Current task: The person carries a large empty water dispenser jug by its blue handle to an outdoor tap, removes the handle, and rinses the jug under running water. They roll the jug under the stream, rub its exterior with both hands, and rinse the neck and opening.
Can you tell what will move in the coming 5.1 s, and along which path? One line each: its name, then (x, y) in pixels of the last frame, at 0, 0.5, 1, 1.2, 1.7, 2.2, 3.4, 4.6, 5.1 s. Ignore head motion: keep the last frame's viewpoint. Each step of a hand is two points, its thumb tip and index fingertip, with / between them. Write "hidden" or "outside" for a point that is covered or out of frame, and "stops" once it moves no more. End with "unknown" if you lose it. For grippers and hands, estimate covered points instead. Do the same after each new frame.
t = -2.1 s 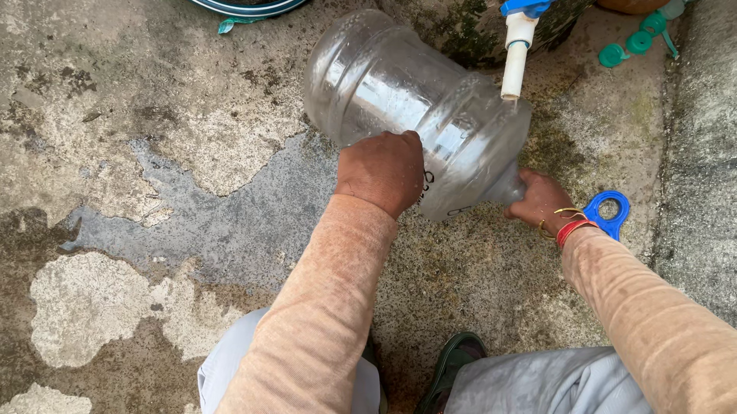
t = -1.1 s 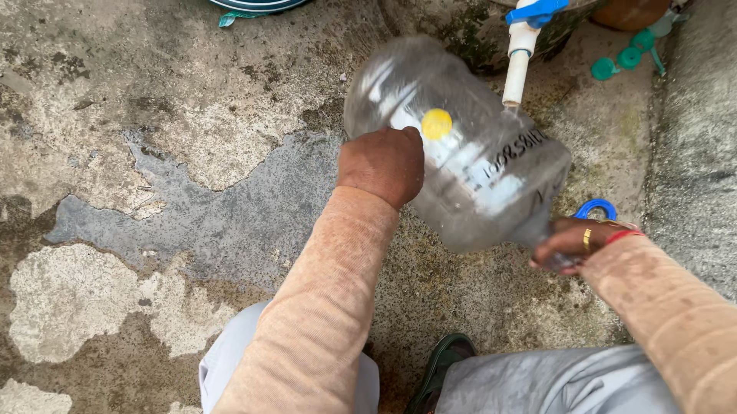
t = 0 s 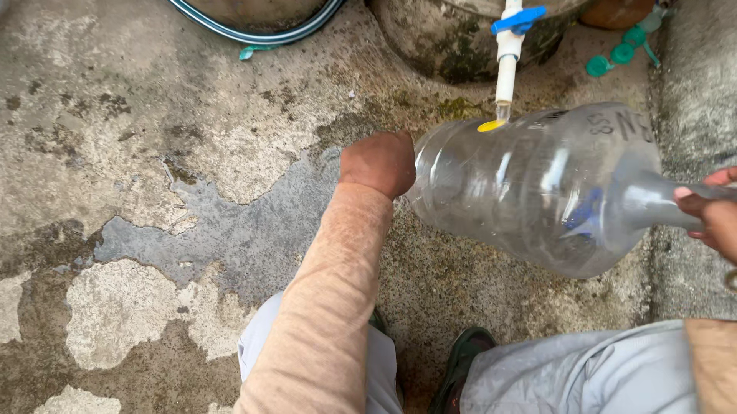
large clear plastic water jug: (541, 187) (557, 177) (575, 165) (564, 177) (529, 188) (520, 181) (517, 211) (407, 184) (415, 150)
right hand: (668, 186)/(700, 180) (663, 208)/(698, 194) (674, 208)/(699, 184) (682, 196)/(680, 185) (679, 173)/(665, 187) (609, 172)/(627, 164) (642, 236)/(676, 188) (519, 184)/(524, 171) (491, 208)/(516, 179)

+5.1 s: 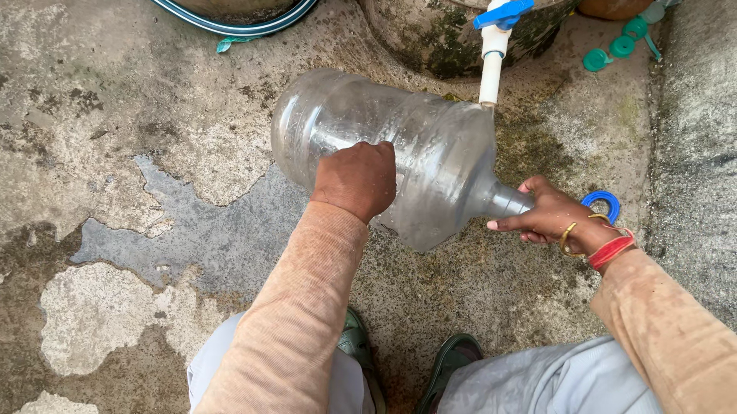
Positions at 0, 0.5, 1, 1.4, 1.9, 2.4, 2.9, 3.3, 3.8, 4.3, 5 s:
large clear plastic water jug: (394, 155) (356, 159) (358, 172) (375, 148) (429, 146) (520, 197) (541, 220) (510, 215) (505, 221) (496, 193) (520, 207)
left hand: (376, 170)/(374, 164) (376, 173)/(374, 166) (374, 170)/(374, 163) (381, 171)/(377, 160) (382, 162)/(383, 156) (390, 160)/(392, 154) (393, 160)/(398, 157) (385, 165)/(387, 163) (380, 166)/(382, 161) (376, 171)/(378, 167) (378, 169)/(377, 166)
right hand: (472, 219)/(501, 186) (468, 189)/(472, 158) (475, 199)/(470, 169) (421, 217)/(431, 199) (496, 277)/(491, 265) (652, 300)/(637, 286) (715, 259)/(709, 226) (684, 194)/(699, 194) (667, 181)/(666, 200) (671, 182)/(674, 152) (682, 199)/(682, 204)

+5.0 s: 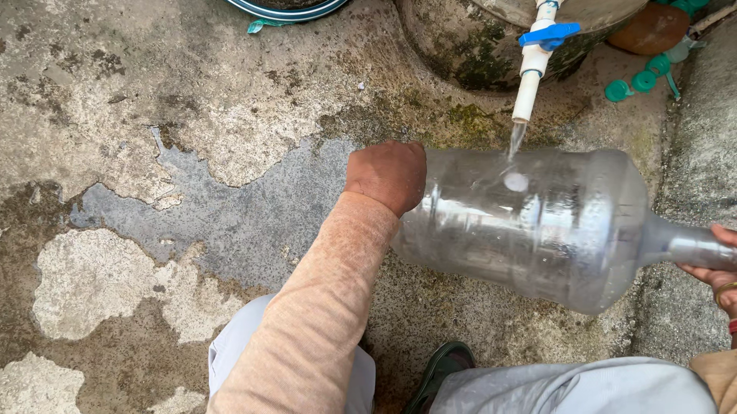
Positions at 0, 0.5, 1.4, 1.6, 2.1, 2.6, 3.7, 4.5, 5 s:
large clear plastic water jug: (527, 224) (563, 240) (504, 237) (469, 221) (410, 210) (406, 160) (410, 115) (470, 198) (543, 208)
right hand: (688, 236)/(687, 241) (710, 289)/(704, 294) (670, 236)/(661, 239) (620, 200)/(612, 205) (544, 195)/(536, 183) (508, 192)/(514, 197) (468, 181)/(479, 180) (588, 274)/(590, 259) (684, 261)/(690, 275)

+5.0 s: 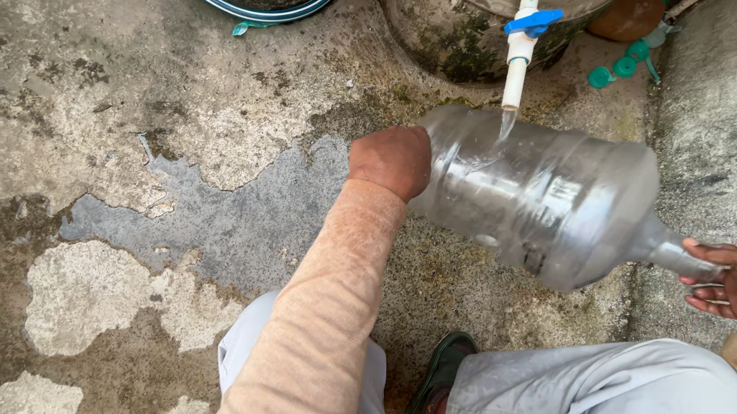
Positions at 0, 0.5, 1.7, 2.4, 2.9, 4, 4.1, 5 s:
large clear plastic water jug: (536, 195) (558, 183) (493, 191) (470, 232) (399, 191) (388, 151) (390, 144) (408, 184)
left hand: (409, 156)/(409, 152) (412, 158)/(408, 155) (406, 157)/(405, 152) (398, 163)/(398, 159) (400, 158)/(397, 154) (405, 169)/(391, 147) (405, 168)/(391, 146) (396, 159)/(391, 153)
right hand: (673, 237)/(679, 250) (684, 239)/(669, 274) (661, 182)/(658, 176) (615, 184)/(609, 194) (530, 164)/(535, 144) (470, 122)/(476, 151) (473, 121)/(476, 159) (519, 197)/(524, 223)

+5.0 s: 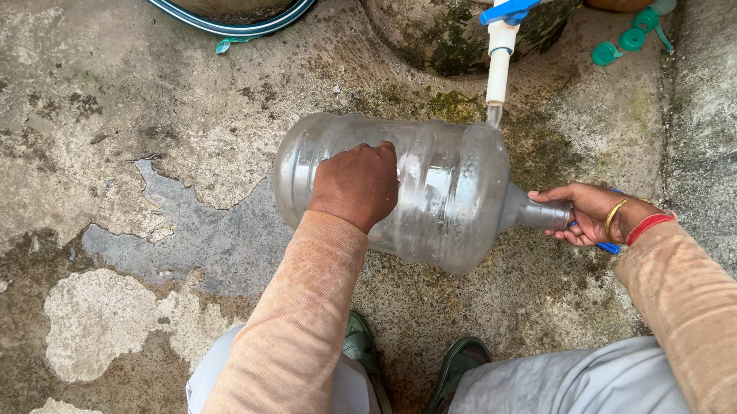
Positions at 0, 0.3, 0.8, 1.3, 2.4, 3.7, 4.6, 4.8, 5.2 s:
large clear plastic water jug: (401, 190) (405, 181) (406, 160) (408, 156) (509, 210) (475, 213) (381, 214) (384, 217) (389, 225)
left hand: (379, 169)/(376, 162) (378, 169)/(375, 162) (379, 176)/(374, 168) (377, 173)/(373, 169) (370, 167)/(369, 162) (391, 172)/(388, 162) (435, 173)/(424, 170) (440, 181)/(428, 161) (439, 203)/(428, 174)
right hand: (518, 195)/(526, 222) (523, 202)/(531, 203) (515, 219)/(514, 213) (502, 252)/(509, 214) (633, 289)/(621, 244) (595, 233)/(577, 200) (498, 210)/(490, 181) (488, 197)/(481, 168) (438, 149)/(433, 142)

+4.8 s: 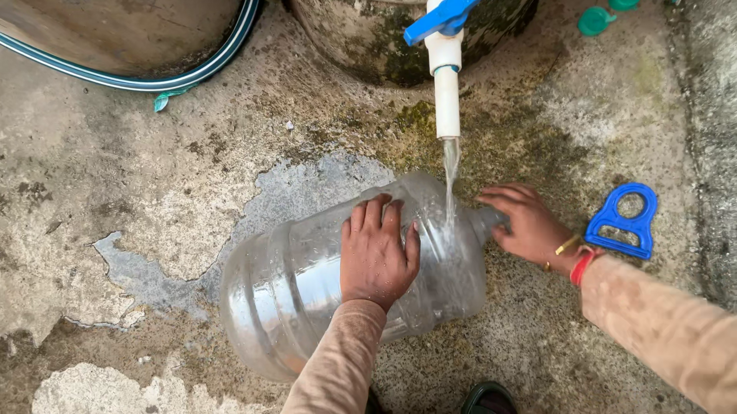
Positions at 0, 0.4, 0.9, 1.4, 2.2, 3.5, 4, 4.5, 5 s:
large clear plastic water jug: (357, 274) (361, 287) (365, 279) (357, 269) (358, 270) (340, 230) (335, 222) (345, 254) (340, 244)
left hand: (412, 226)/(396, 201) (416, 251)/(399, 216) (408, 250)/(394, 210) (399, 231)/(389, 199) (394, 216)/(386, 188) (395, 189)/(390, 159) (391, 184)/(386, 155) (404, 251)/(396, 206) (400, 239)/(392, 198)
right hand: (478, 225)/(465, 191) (403, 187)/(402, 173) (406, 221)/(392, 199) (420, 231)/(436, 176) (459, 299)/(467, 239) (436, 162)/(430, 166) (435, 198)/(461, 172) (406, 171)/(422, 156) (405, 189)/(406, 161)

